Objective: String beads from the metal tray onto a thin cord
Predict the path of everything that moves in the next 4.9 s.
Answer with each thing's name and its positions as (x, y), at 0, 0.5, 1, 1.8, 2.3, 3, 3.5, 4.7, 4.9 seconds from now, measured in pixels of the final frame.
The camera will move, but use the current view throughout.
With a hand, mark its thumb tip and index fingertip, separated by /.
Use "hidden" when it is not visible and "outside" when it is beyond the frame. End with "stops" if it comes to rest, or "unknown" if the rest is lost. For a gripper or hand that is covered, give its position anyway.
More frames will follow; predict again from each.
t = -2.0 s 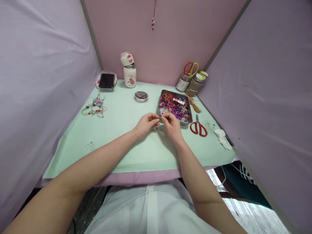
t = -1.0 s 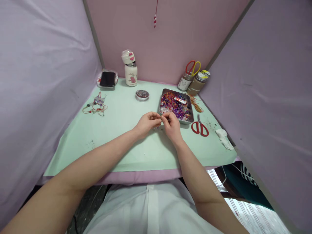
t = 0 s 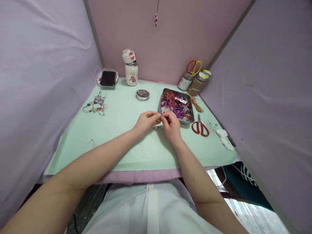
left hand: (162, 115)/(161, 116) (161, 115)/(158, 117) (159, 113)/(156, 114) (160, 117)/(154, 110) stops

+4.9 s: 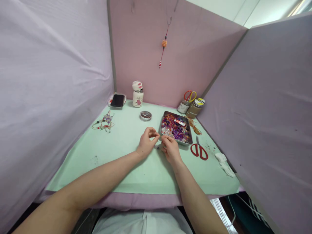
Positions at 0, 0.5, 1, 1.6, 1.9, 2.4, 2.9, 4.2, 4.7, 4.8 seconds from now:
left hand: (159, 136)/(155, 132) (160, 137)/(155, 133) (160, 137)/(155, 132) (160, 138)/(159, 138) (160, 139)/(161, 138) (159, 139)/(160, 139) (159, 138)/(159, 137) (161, 137)/(157, 133) stops

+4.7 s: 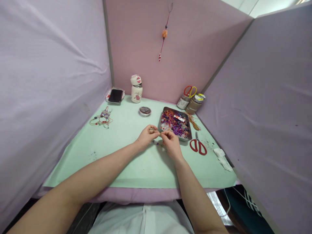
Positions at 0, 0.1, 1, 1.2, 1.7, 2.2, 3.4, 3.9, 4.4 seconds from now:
left hand: (160, 133)/(156, 129) (160, 133)/(156, 129) (159, 133)/(156, 130) (159, 134)/(158, 133) (157, 134)/(161, 133) (159, 135)/(161, 133) (160, 136)/(160, 135) stops

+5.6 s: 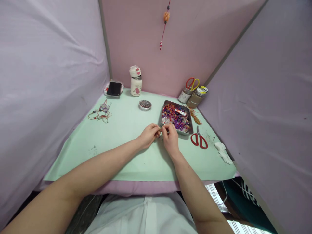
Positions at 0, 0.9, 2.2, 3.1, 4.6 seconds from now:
thin clear cord strung with beads: (159, 136) (159, 137) (159, 136) (154, 133) (154, 133)
left hand: (160, 128)/(159, 128) (160, 127)/(159, 128) (162, 127)/(161, 127) (149, 121)/(149, 117) (157, 126)/(158, 128)
right hand: (165, 128)/(163, 131) (163, 128)/(161, 130) (166, 126)/(164, 129) (163, 130)/(159, 130) (165, 111)/(165, 113)

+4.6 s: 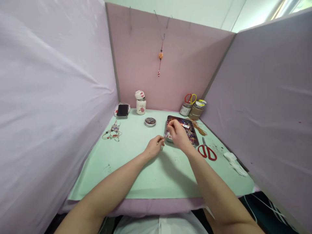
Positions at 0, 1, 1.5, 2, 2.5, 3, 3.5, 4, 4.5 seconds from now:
left hand: (164, 140)/(165, 142) (167, 151)/(169, 152) (139, 123)/(140, 122) (140, 129)/(139, 128) (146, 132)/(145, 130) (142, 126)/(144, 125) (138, 125)/(138, 123) stops
right hand: (169, 127)/(170, 128) (143, 113)/(143, 112) (174, 127)/(171, 126) (170, 129)/(166, 128) (165, 131)/(162, 130) (166, 131)/(162, 131) (164, 132)/(161, 131) (153, 139)/(154, 135) (158, 129)/(156, 131)

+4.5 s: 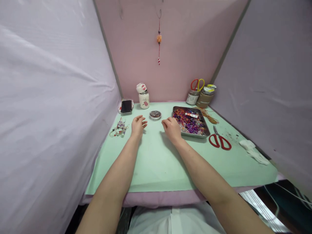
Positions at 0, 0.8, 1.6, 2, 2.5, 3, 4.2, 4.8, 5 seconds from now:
left hand: (143, 118)/(142, 116) (154, 122)/(155, 123) (150, 123)/(150, 123) (148, 122)/(147, 122) (146, 121)/(146, 121) (146, 122)/(146, 119) (141, 122)/(140, 117) (140, 120)/(136, 116) (140, 117)/(136, 114)
right hand: (163, 122)/(161, 124) (168, 119)/(166, 120) (166, 120)/(164, 120) (170, 118)/(168, 119) (172, 117)/(170, 118) (173, 118)/(170, 118) (160, 130)/(157, 132) (173, 109)/(170, 110) (171, 103)/(169, 104)

